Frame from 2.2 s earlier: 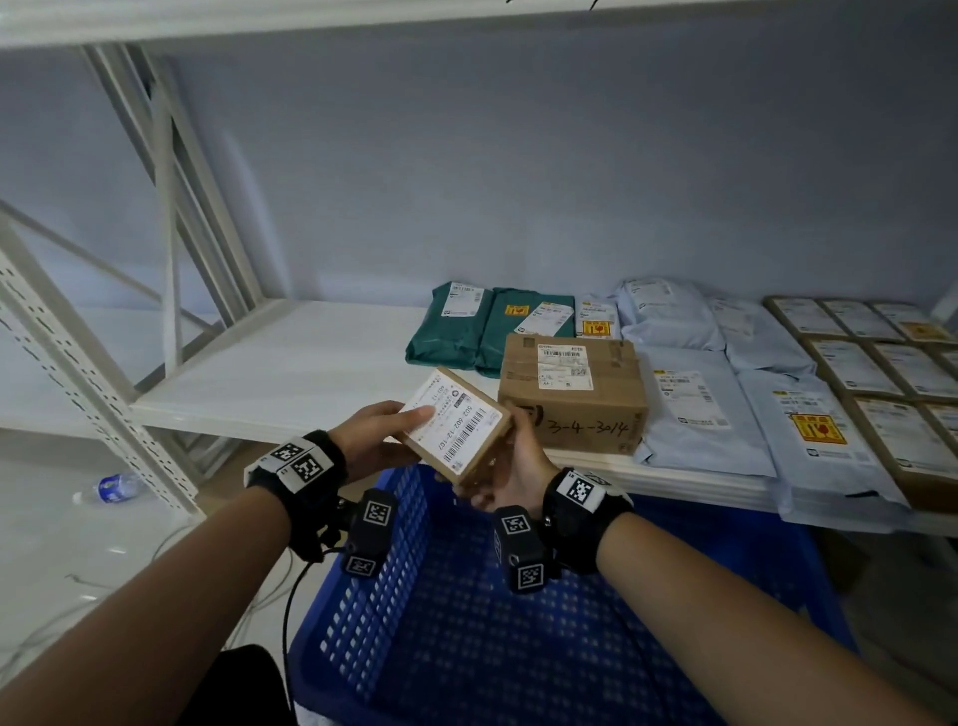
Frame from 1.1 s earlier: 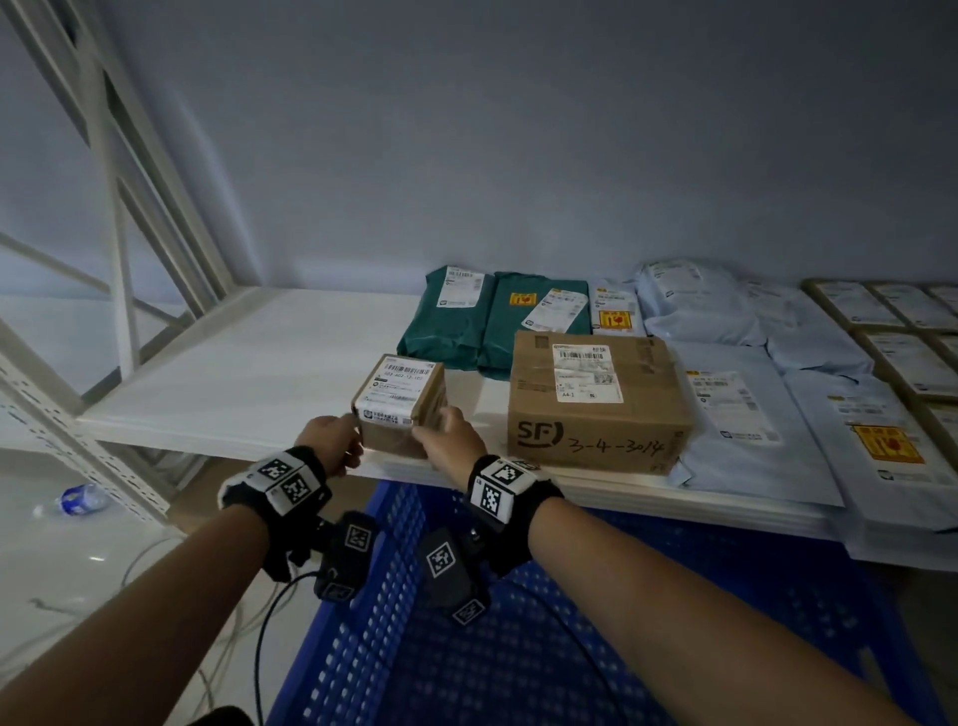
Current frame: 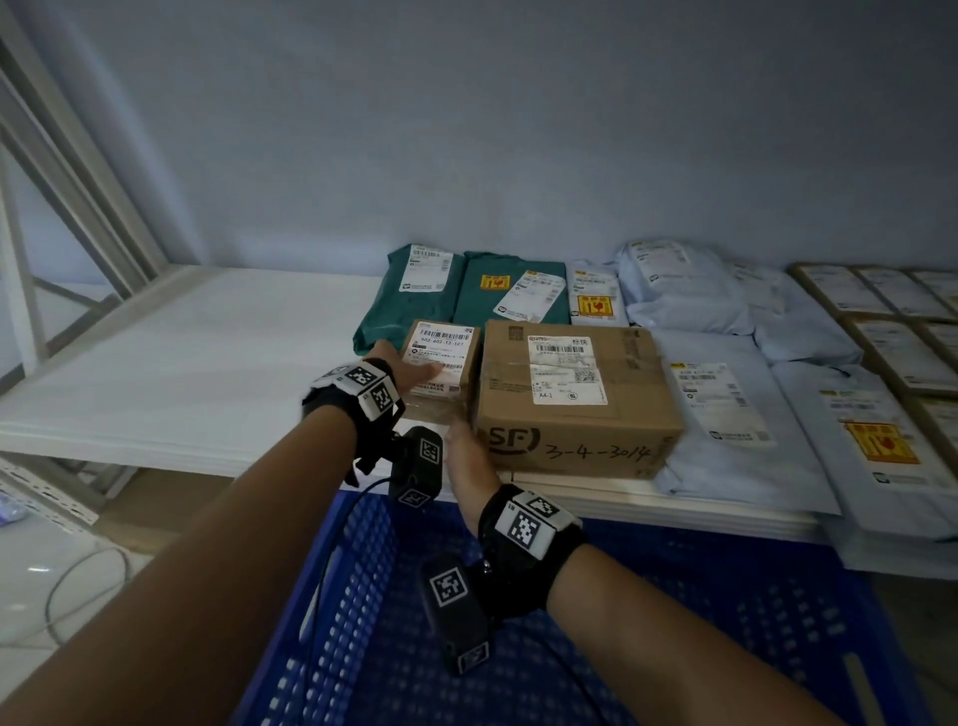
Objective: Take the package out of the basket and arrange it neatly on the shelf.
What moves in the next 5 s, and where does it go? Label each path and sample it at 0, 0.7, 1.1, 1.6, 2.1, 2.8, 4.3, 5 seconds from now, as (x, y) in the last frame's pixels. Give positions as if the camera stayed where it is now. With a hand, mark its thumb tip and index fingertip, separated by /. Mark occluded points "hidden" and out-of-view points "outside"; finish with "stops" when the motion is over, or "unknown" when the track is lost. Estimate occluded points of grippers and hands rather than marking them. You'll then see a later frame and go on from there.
left hand: (446, 369)/(406, 369) (395, 406)/(374, 426) (490, 505)/(469, 507) (564, 531)/(543, 523) (456, 395)/(410, 374) (487, 351)/(441, 368) (395, 310)/(396, 307) (424, 291)/(415, 271)
right hand: (452, 423)/(431, 427) (500, 486)/(488, 505) (583, 517)/(584, 541) (683, 511)/(668, 510) (908, 447)/(916, 428) (816, 454)/(825, 418) (796, 468)/(809, 436) (780, 435)/(793, 404)

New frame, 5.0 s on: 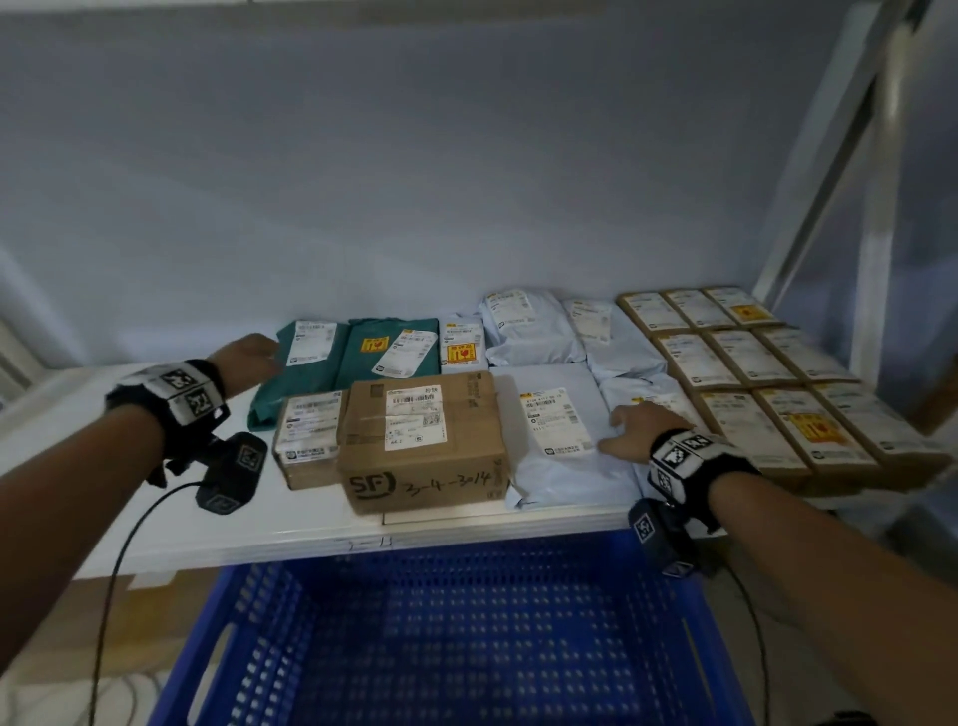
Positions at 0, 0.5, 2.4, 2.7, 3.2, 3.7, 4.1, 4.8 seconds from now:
left hand: (280, 369)/(275, 351) (411, 435)/(393, 407) (274, 396)/(275, 397) (270, 406)/(263, 387) (425, 407)/(412, 375) (464, 457)/(462, 402) (393, 462)/(380, 419) (398, 474)/(396, 421)
right hand: (592, 442)/(608, 414) (464, 427)/(465, 398) (368, 398)/(388, 376) (396, 366)/(413, 353) (590, 428)/(591, 405) (626, 458)/(614, 425) (682, 448)/(680, 400) (742, 463)/(718, 432)

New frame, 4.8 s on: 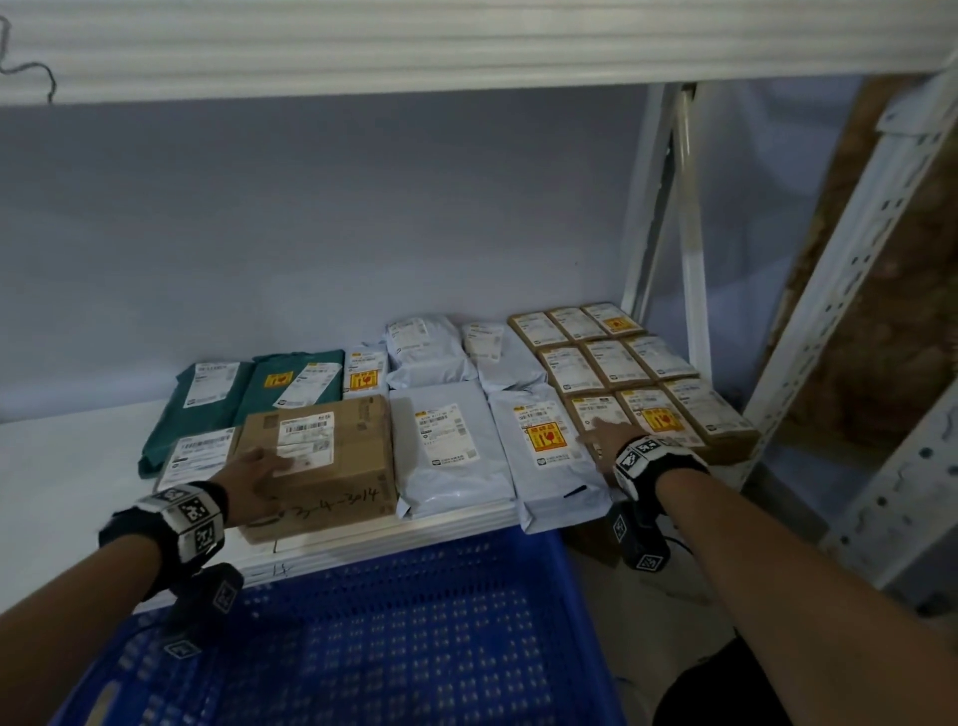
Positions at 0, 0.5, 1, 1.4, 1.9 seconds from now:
left hand: (284, 500)/(284, 450) (325, 460)/(315, 423) (573, 411)/(564, 384) (581, 410)/(574, 387) (511, 387)/(500, 365)
right hand: (599, 453)/(582, 429) (632, 414)/(664, 371) (664, 401)/(679, 392) (638, 381)/(651, 368) (587, 364)/(597, 344)

